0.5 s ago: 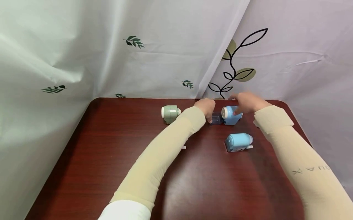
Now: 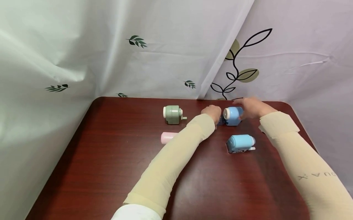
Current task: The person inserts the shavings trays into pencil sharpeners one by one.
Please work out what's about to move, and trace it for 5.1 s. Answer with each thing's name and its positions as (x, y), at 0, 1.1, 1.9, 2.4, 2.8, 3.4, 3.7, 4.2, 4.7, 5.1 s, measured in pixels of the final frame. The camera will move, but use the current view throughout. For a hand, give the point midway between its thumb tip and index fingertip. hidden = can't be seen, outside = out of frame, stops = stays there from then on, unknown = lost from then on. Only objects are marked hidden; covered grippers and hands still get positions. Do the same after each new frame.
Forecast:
left hand: (215, 122) (215, 121) (219, 122) (221, 121) (222, 121) (224, 120) stops

